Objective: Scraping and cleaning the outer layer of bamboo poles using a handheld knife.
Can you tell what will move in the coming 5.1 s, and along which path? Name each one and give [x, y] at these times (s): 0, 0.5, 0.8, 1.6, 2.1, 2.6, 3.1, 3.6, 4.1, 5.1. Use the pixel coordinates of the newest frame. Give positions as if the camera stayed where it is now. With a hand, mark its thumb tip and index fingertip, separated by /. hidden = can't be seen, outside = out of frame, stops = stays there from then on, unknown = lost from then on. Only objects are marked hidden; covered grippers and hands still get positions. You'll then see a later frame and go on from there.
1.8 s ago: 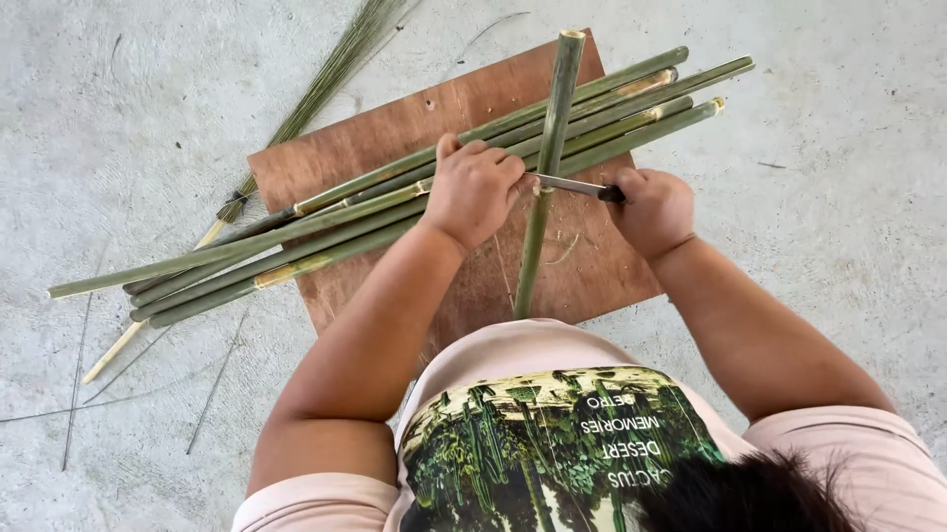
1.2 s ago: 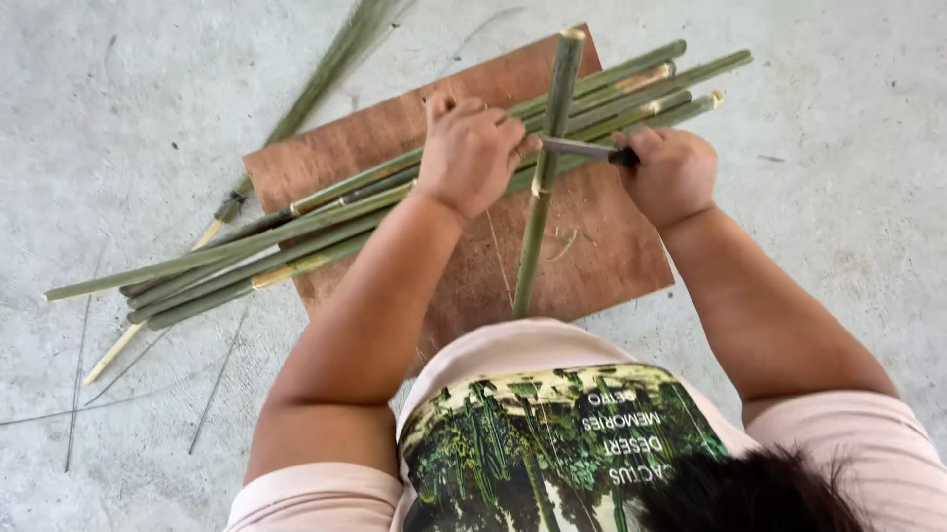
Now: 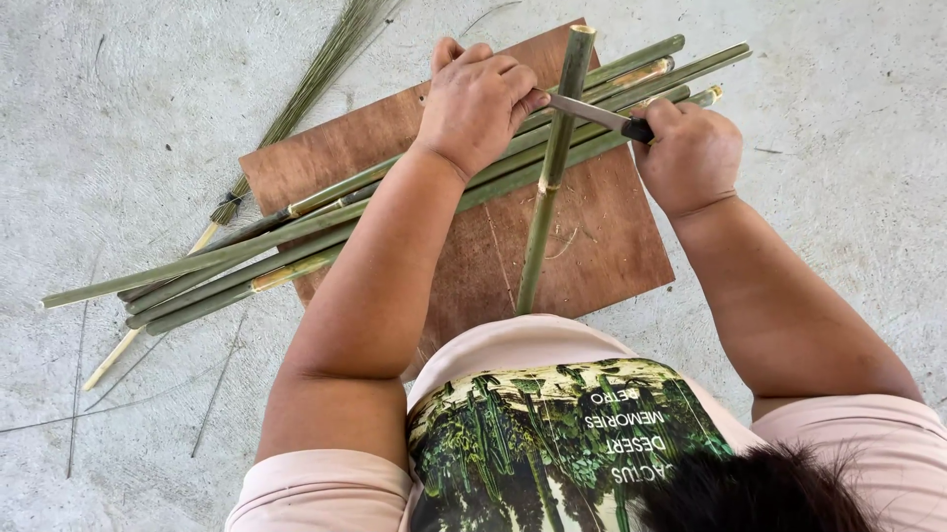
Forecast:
black-handled knife: [605, 118] [606, 113] [610, 109] [604, 125] [605, 125] [592, 158] [609, 119] [596, 137] [596, 147] [607, 144]
left hand: [546, 93]/[521, 100] [544, 93]/[519, 100] [554, 86]/[528, 93] [544, 105]/[522, 112] [550, 103]/[525, 113] [543, 144]/[513, 156] [555, 101]/[531, 107] [543, 116]/[527, 123] [539, 139]/[517, 148] [550, 131]/[528, 132]
right hand: [634, 129]/[645, 132] [639, 119]/[653, 125] [643, 116]/[647, 117] [631, 122]/[648, 135] [631, 129]/[635, 127] [613, 161]/[631, 169] [635, 111]/[654, 129] [616, 151]/[632, 151] [615, 145]/[632, 153] [640, 142]/[647, 146]

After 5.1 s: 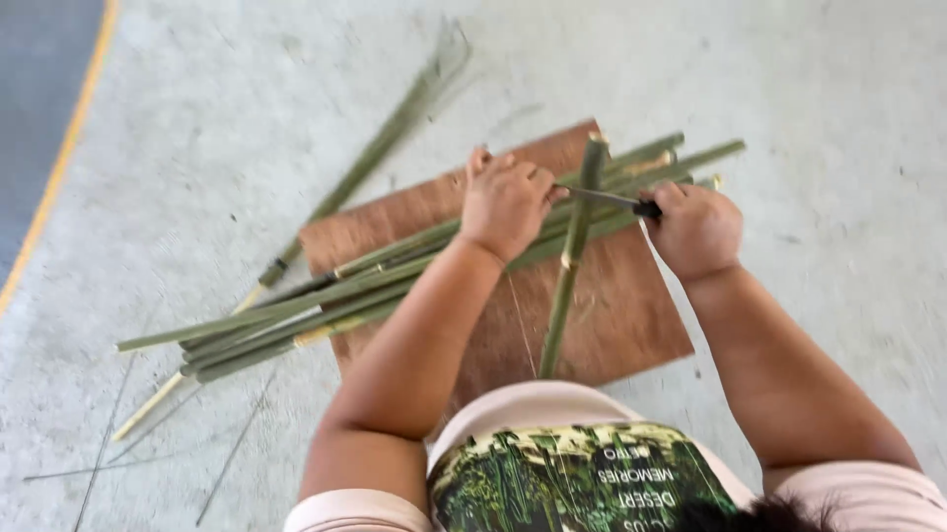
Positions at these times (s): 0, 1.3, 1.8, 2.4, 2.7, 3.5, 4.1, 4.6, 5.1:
black-handled knife: [616, 201] [605, 226] [601, 214] [599, 221] [603, 213] [614, 186] [611, 190] [596, 210] [618, 231]
left hand: [563, 189]/[543, 189] [548, 218]/[540, 217] [552, 201]/[530, 207] [550, 208]/[536, 216] [538, 209]/[537, 216] [558, 169]/[536, 172] [557, 176]/[536, 182] [537, 194]/[508, 154] [485, 277]/[466, 260]
right hand: [648, 199]/[654, 204] [627, 232]/[640, 235] [622, 215]/[642, 224] [622, 227]/[639, 232] [618, 218]/[629, 213] [638, 198]/[652, 202] [631, 193]/[649, 199] [606, 249]/[626, 253] [618, 281]/[626, 292]

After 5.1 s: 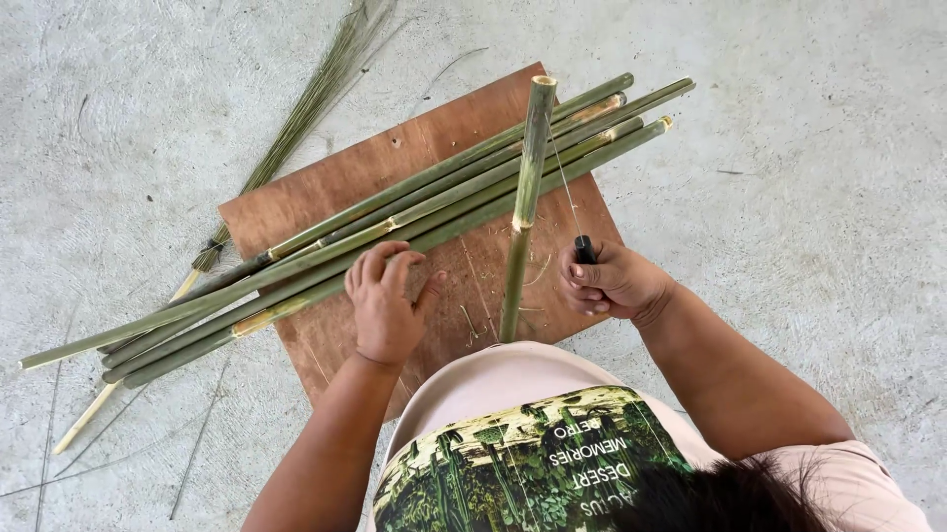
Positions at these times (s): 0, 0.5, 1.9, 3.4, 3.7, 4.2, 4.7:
black-handled knife: [574, 217] [582, 189] [521, 155] [527, 203] [540, 191] [530, 225] [529, 197]
green bamboo pole: [521, 233] [511, 249] [494, 236] stops
left hand: [441, 276]/[419, 260] [534, 258]/[522, 263] [461, 145]/[440, 153] [495, 172]/[474, 205] [512, 156]/[482, 191] [505, 196]/[479, 223] [503, 168]/[475, 203]
right hand: [577, 270]/[587, 280] [573, 239]/[578, 245] [526, 167]/[570, 160] [543, 213]/[565, 199] [554, 204]/[576, 192] [553, 237]/[555, 232] [558, 212]/[544, 205]

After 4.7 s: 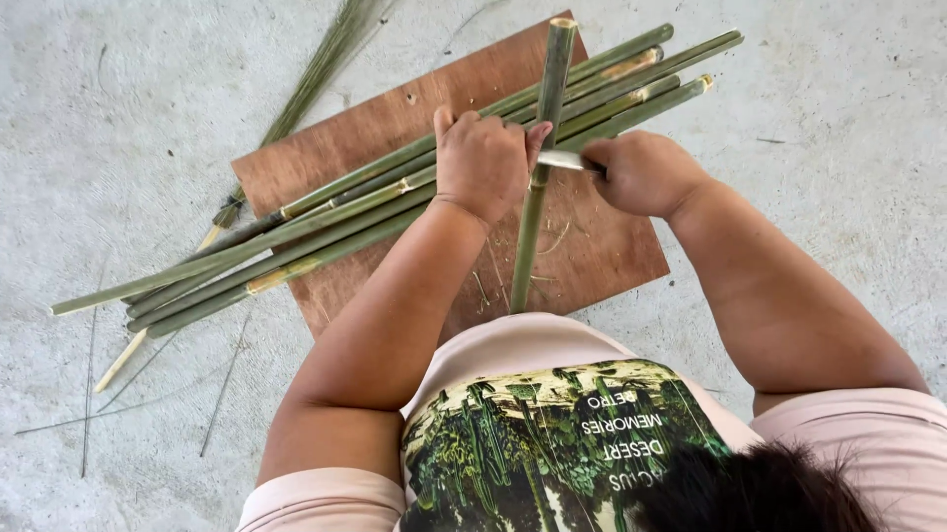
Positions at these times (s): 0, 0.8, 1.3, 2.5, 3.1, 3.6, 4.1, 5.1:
black-handled knife: [568, 161] [582, 132] [576, 172] [574, 114] [571, 127] [561, 178] [578, 189] [643, 179]
green bamboo pole: [536, 192] [536, 192] [536, 192] [536, 192] [536, 192] [536, 192] [536, 192] [469, 286]
left hand: [544, 128]/[511, 166] [556, 88]/[519, 131] [555, 134]/[519, 167] [551, 65]/[506, 96] [545, 79]/[505, 122] [542, 141]/[506, 167] [555, 164]/[513, 183] [502, 318]/[495, 331]
right hand: [597, 179]/[582, 172] [613, 154]/[607, 151] [597, 190]/[586, 183] [582, 114]/[600, 119] [570, 129]/[596, 139] [568, 179]/[576, 180] [579, 200]/[603, 195] [626, 207]/[633, 212]

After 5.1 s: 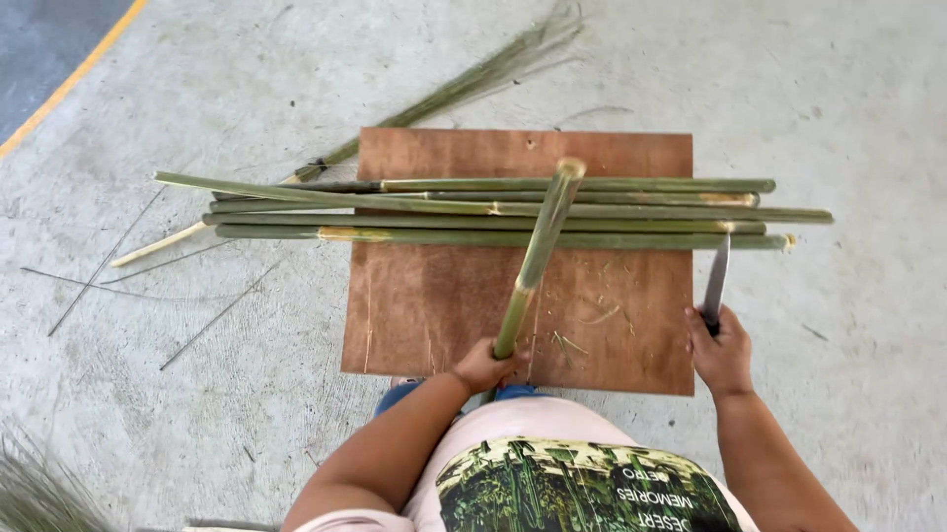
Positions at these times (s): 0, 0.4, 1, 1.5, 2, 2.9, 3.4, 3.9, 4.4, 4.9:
black-handled knife: [715, 291] [689, 286] [693, 298] [730, 296] [703, 355] [653, 333] [682, 339] [698, 389] [739, 370] [751, 349]
green bamboo pole: [515, 313] [445, 353] [443, 265] [418, 165] [539, 325] [480, 354] [503, 355] [531, 367] [565, 338] [584, 315]
left hand: [528, 357]/[515, 366] [468, 379]/[459, 383] [494, 297]/[486, 295] [421, 247]/[383, 245] [546, 328]/[509, 341] [478, 359]/[447, 364] [508, 355]/[464, 364] [546, 371]/[506, 371] [581, 351]/[555, 333] [593, 329]/[583, 308]
right hand: [689, 309]/[692, 316] [669, 303]/[676, 312] [682, 318]/[685, 322] [715, 316]/[709, 326] [690, 376]/[699, 374] [664, 349]/[665, 365] [677, 371]/[690, 372] [685, 408]/[695, 405] [727, 389]/[736, 396] [745, 361]/[742, 381]

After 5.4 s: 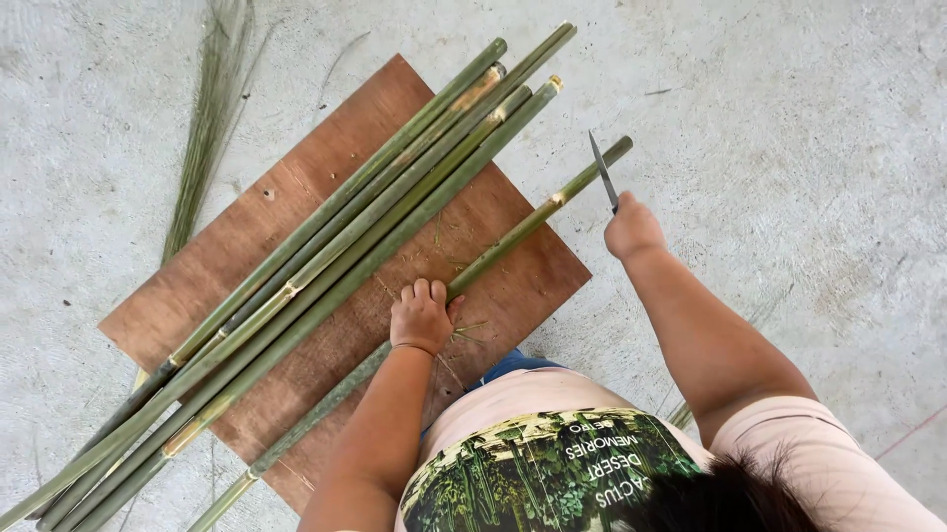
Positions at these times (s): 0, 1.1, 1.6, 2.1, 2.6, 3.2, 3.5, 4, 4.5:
black-handled knife: [607, 179] [580, 198] [602, 187] [617, 160] [619, 165] [609, 190] [621, 172] [600, 178] [685, 152]
green bamboo pole: [444, 294] [442, 297] [442, 295] [443, 290] [442, 294] [445, 289] [444, 290] [441, 291] [425, 296]
left hand: [462, 299]/[437, 295] [460, 299]/[435, 293] [458, 297]/[432, 291] [459, 292]/[437, 295] [458, 294]/[436, 299] [456, 291]/[433, 297] [457, 293]/[434, 299] [458, 292]/[433, 298] [418, 331]/[392, 333]
right hand: [624, 215]/[623, 210] [612, 228]/[604, 219] [628, 223]/[622, 214] [632, 200]/[630, 192] [635, 204]/[631, 193] [601, 228]/[612, 226] [622, 208]/[629, 198] [617, 216]/[616, 209] [641, 177]/[655, 179]

